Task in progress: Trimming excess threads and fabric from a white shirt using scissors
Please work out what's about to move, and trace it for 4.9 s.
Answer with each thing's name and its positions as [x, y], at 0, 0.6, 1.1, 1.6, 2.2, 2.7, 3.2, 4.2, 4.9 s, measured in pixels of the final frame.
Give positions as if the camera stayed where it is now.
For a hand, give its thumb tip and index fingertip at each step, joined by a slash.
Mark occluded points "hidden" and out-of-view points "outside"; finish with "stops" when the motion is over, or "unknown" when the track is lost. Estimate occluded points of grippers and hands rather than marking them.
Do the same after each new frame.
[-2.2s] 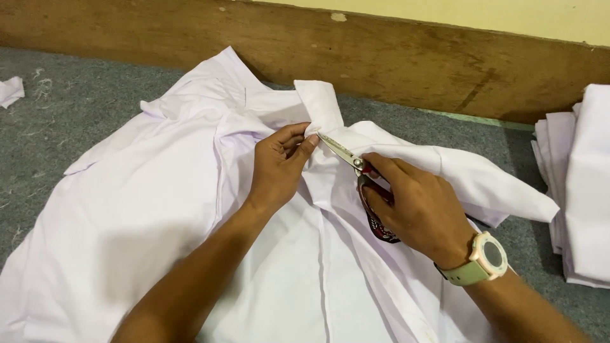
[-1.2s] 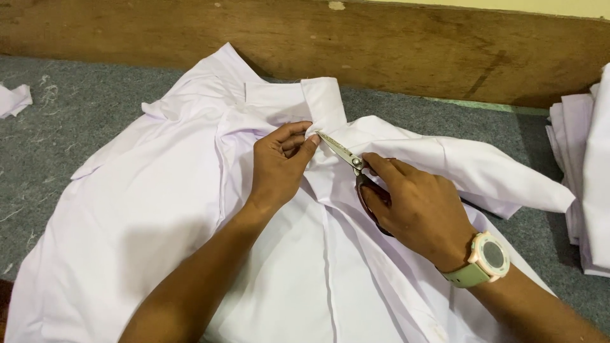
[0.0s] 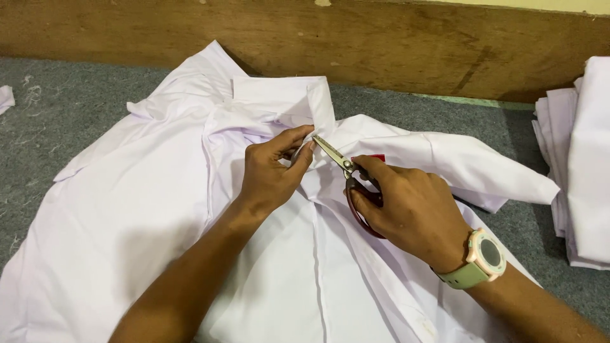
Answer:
left hand: [312, 145]/[312, 128] [311, 140]/[306, 136] [310, 141]/[304, 143] [312, 143]/[306, 144] [314, 140]/[319, 136] [304, 132]/[307, 129] [309, 136]/[307, 130] [309, 138]/[308, 136] [311, 139]/[305, 128]
right hand: [354, 192]/[360, 167] [353, 189]/[360, 161] [352, 190]/[360, 165] [354, 190]/[361, 162] [353, 191]/[360, 164] [355, 191]/[362, 171] [355, 192]/[362, 173] [360, 196]/[370, 176] [361, 196]/[369, 174]

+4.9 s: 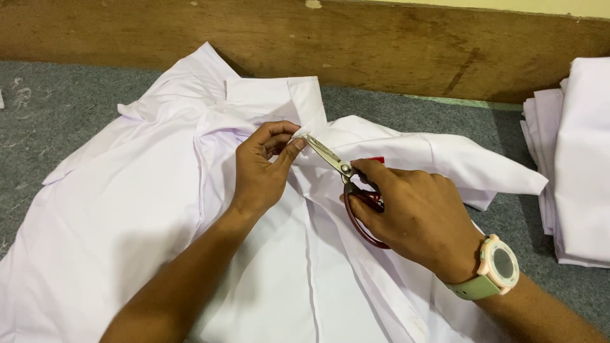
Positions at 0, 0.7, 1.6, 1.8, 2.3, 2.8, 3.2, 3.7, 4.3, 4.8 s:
red-handled scissors: [346, 171] [348, 172] [348, 172] [347, 173] [347, 173] [347, 173] [347, 163] [356, 169] [356, 167] [359, 164]
left hand: [303, 141]/[297, 130] [303, 143]/[302, 136] [307, 147]/[305, 136] [308, 147]/[307, 137] [307, 148]/[309, 138] [308, 147]/[307, 139] [309, 147]/[304, 136] stops
right hand: [352, 197]/[360, 175] [353, 200]/[359, 170] [354, 200]/[360, 171] [352, 201]/[361, 173] [353, 201]/[360, 170] [353, 200]/[361, 173] [356, 188]/[357, 163] [366, 195]/[362, 169] [369, 192]/[362, 159] [372, 189]/[363, 155]

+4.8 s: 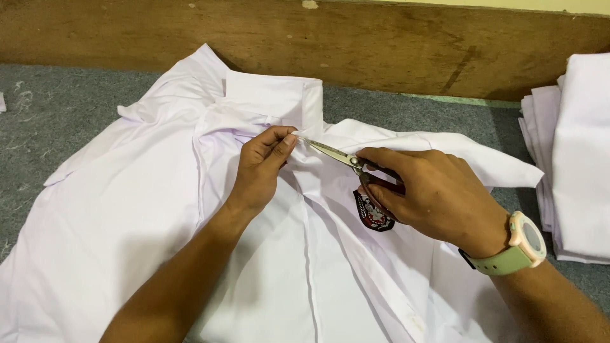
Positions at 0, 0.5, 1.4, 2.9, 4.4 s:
red-handled scissors: [356, 163] [359, 164] [374, 176] [367, 189] [342, 191]
left hand: [291, 137]/[299, 137] [297, 144]/[303, 137] [305, 158]/[316, 147] [310, 173]/[311, 161] [290, 156]/[299, 152]
right hand: [369, 187]/[360, 154] [370, 187]/[362, 157] [389, 195]/[362, 169] [377, 200]/[353, 188] [346, 207]/[322, 200]

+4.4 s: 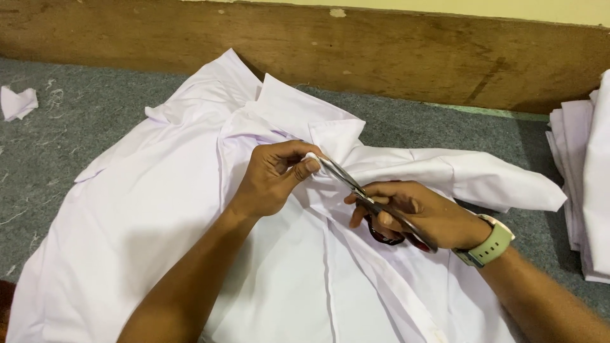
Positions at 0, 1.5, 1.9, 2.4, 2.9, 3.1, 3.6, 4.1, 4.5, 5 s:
red-handled scissors: [366, 199] [359, 211] [359, 213] [362, 219] [359, 218] [360, 218] [363, 221] [364, 222] [367, 224] [369, 224]
left hand: [314, 161]/[323, 158] [320, 166]/[329, 165] [324, 170]/[333, 168] [327, 174]/[333, 170] [326, 174]/[331, 174] [326, 174]/[331, 174] [328, 176]/[333, 174] [328, 177]/[334, 177] [330, 181]/[343, 168] [334, 191]/[337, 177]
right hand: [370, 216]/[345, 206] [345, 228]/[356, 227] [347, 231]/[356, 228] [359, 240]/[346, 230] [352, 241]/[348, 232] [351, 240]/[352, 235] [351, 240]/[360, 243] [364, 237]/[350, 247] [370, 238]/[353, 252] [392, 225]/[359, 262]

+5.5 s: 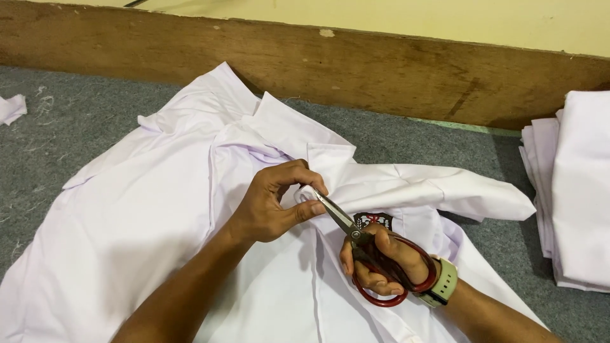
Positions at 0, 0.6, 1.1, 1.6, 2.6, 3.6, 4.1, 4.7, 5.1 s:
red-handled scissors: [356, 235] [358, 239] [362, 235] [359, 240] [351, 243] [348, 246] stops
left hand: [325, 206]/[325, 192] [327, 209]/[328, 196] [327, 206]/[335, 196] [329, 209]/[336, 201] [322, 193]/[332, 193] [320, 199]/[332, 197] stops
right hand: [380, 234]/[350, 275] [371, 245]/[357, 276] [391, 227]/[362, 278] [379, 245]/[359, 280] [345, 264]/[332, 254] [331, 272]/[328, 249] [338, 271]/[320, 252] [328, 276]/[334, 259] [329, 273]/[330, 259]

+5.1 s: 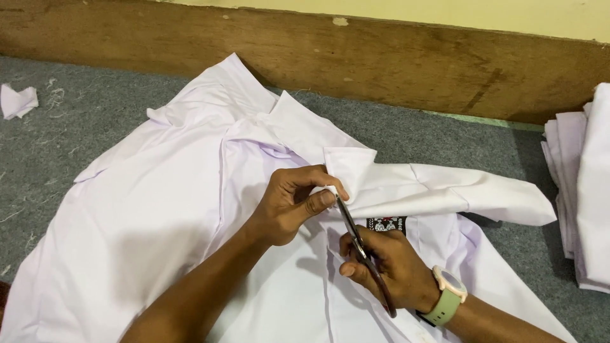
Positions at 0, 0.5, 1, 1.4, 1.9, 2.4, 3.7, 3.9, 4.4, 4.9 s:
red-handled scissors: [360, 248] [358, 246] [359, 250] [360, 249] [358, 247] [361, 242] [362, 243] [365, 245] [372, 239] [379, 238]
left hand: [332, 194]/[344, 195] [330, 193]/[342, 192] [332, 193]/[344, 193] [330, 193]/[344, 193] [328, 194]/[343, 191] [349, 213]/[309, 211] [327, 184]/[340, 189] [326, 183]/[339, 187] [325, 183]/[336, 192] [325, 186]/[336, 192]
right hand: [341, 270]/[341, 256] [339, 265]/[341, 256] [345, 268]/[340, 255] [342, 265]/[339, 252] [344, 263]/[338, 246] [341, 254]/[347, 228] [362, 263]/[335, 258] [371, 259]/[333, 268] [394, 243]/[349, 278] [410, 227]/[360, 290]

